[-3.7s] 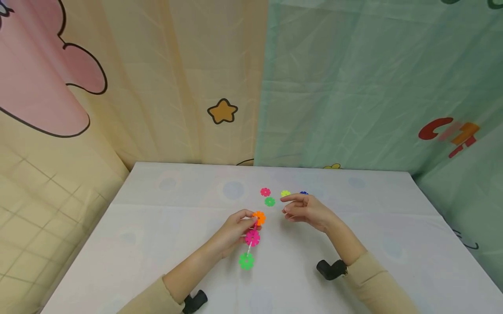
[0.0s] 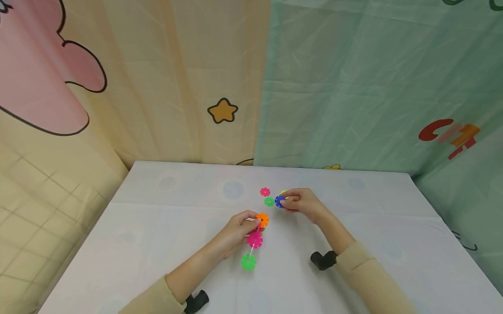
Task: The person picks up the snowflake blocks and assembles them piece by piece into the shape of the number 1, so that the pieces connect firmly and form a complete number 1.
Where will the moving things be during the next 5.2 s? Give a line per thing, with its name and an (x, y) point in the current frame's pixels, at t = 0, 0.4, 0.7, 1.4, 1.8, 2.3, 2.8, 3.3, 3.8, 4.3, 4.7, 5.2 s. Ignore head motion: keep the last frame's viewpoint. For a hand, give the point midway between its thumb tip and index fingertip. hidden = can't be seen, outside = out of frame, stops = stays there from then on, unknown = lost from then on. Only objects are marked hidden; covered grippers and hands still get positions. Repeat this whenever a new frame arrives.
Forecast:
blue snowflake block: (280, 201) (269, 205) (267, 207) (262, 210) (264, 211) (264, 209) (265, 212) (263, 211) (261, 211) (261, 210) (262, 208) (262, 205)
left hand: (259, 222) (259, 223) (259, 223) (258, 223) (262, 221) (261, 212) (266, 214) (265, 216) (262, 216) (262, 215) (264, 213) (264, 210)
right hand: (280, 201) (269, 204) (266, 207) (261, 211) (263, 210) (263, 209) (262, 212) (271, 201) (289, 190) (293, 191) (289, 191) (285, 194)

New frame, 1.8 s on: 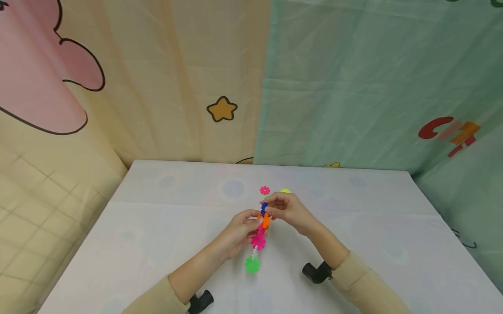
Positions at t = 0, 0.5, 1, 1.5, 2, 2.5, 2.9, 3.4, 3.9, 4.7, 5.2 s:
left hand: (262, 219) (261, 211) (265, 213) (265, 215) (262, 215) (262, 214) stops
right hand: (263, 209) (262, 208) (262, 211) (270, 200) (289, 189) (293, 190) (289, 190) (284, 193) (285, 194) (282, 194) (276, 194)

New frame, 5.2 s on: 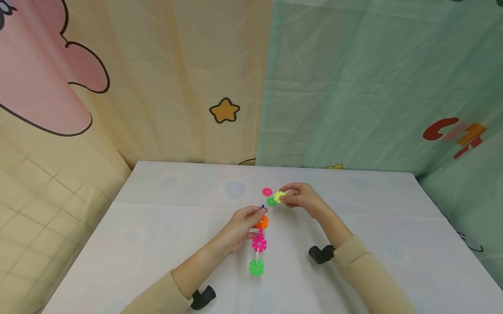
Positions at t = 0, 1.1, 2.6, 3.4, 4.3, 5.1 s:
yellow snowflake block: (279, 197) (266, 202) (265, 202) (266, 202) (265, 202) (260, 202)
right hand: (279, 195) (266, 200) (265, 200) (265, 201) (265, 201) (276, 194)

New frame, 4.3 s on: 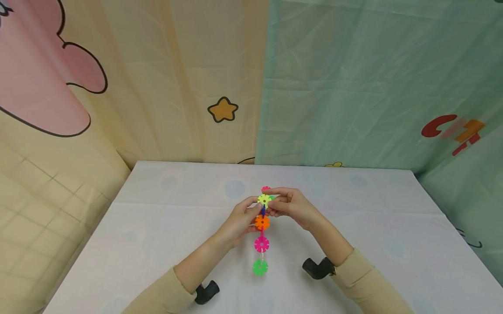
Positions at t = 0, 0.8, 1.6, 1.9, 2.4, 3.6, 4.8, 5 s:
green snowflake block: (272, 199) (272, 199) (272, 199) (270, 200) (270, 199) (267, 189) (262, 188) (262, 189)
right hand: (264, 200) (275, 193) (274, 195) (271, 197) (270, 201) (266, 187) (260, 187) (260, 188)

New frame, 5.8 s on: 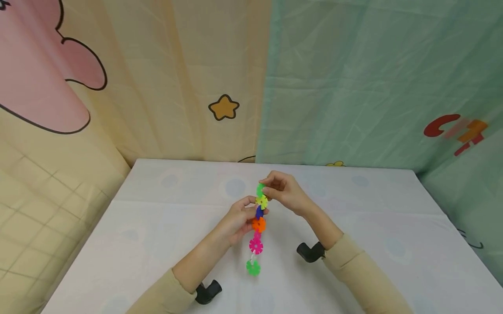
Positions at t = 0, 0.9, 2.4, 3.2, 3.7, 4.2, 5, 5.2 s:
left hand: (261, 208) (259, 205) (259, 199) (260, 193) stops
right hand: (261, 190) (260, 189) (261, 192) (260, 187) (273, 184) (269, 186) (266, 190) (268, 190)

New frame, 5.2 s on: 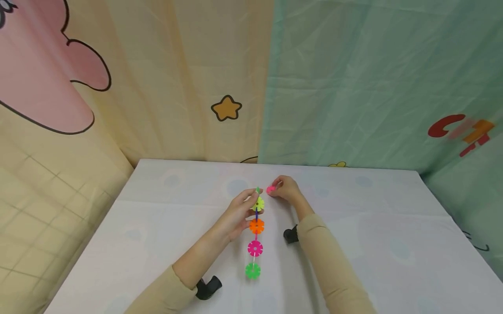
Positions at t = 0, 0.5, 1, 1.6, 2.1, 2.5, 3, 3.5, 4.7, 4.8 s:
chain of green, white, magenta and orange snowflake blocks: (255, 248) (253, 249) (252, 250) (252, 250) (251, 251) (250, 252) (244, 253) (245, 248) (255, 239) (256, 237)
pink snowflake block: (271, 189) (274, 191) (267, 187) (263, 180) (260, 185) (258, 188) (257, 189) (258, 185) (254, 177) (253, 176)
left hand: (259, 193) (258, 193) (257, 194) (258, 195) (258, 196) (257, 198) (254, 196) (255, 191) (253, 183) (253, 182)
right hand: (270, 191) (272, 190) (265, 185) (262, 178) (257, 181) (255, 186) (254, 187) (255, 182) (257, 229) (257, 229)

